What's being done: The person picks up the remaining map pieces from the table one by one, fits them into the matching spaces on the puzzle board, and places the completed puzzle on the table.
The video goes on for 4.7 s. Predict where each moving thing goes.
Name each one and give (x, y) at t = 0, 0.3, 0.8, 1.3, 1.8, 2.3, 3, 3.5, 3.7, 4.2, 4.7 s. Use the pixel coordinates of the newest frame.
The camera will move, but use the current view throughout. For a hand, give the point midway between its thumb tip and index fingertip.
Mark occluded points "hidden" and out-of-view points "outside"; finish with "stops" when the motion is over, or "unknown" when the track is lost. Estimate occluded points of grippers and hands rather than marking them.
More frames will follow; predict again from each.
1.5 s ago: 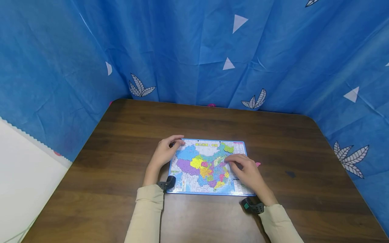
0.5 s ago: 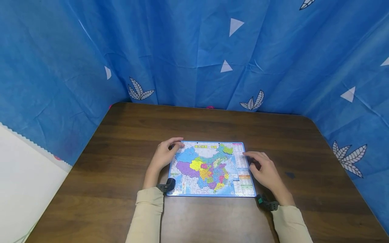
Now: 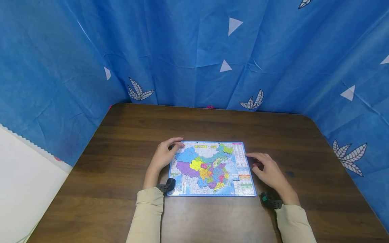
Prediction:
pink map puzzle piece: (255, 165) (255, 165) (257, 165) (261, 166) (259, 165) (260, 161) (241, 160) (232, 159) (226, 160) (216, 163) (216, 164)
right hand: (251, 162) (253, 162) (258, 163) (262, 166) (262, 165) (259, 160) (240, 160) (230, 160) (224, 161) (216, 166) (217, 168)

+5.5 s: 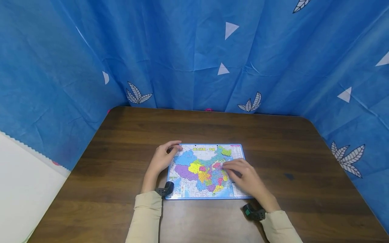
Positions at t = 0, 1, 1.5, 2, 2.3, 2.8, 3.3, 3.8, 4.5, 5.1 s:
right hand: (224, 171) (258, 164) (259, 167) (255, 168) (253, 169) stops

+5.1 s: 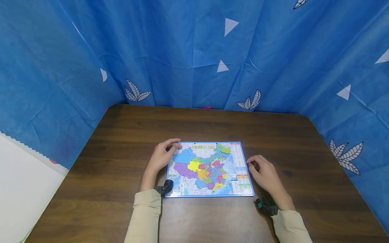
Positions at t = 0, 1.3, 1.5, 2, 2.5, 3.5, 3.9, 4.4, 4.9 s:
yellow map puzzle piece with dark back: (288, 173) (288, 173) (288, 173) (285, 172) (283, 172) (278, 172) (267, 164) (253, 158) (238, 159)
right hand: (250, 166) (248, 165) (249, 164) (271, 164) (276, 171) (277, 174) (270, 166) (255, 163) (238, 162)

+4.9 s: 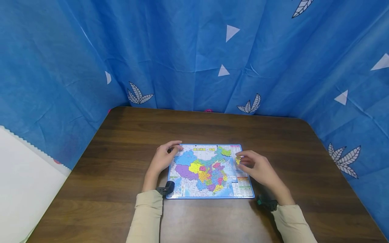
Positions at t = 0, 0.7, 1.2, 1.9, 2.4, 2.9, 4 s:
yellow map puzzle piece with dark back: (238, 161) (221, 162) (219, 163) (216, 164) (217, 166) (215, 166) (218, 164)
right hand: (238, 163) (220, 165) (217, 166) stops

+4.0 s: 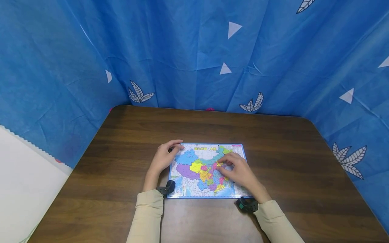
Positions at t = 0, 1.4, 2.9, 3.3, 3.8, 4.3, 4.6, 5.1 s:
right hand: (217, 168) (216, 167) (198, 177) (204, 176) stops

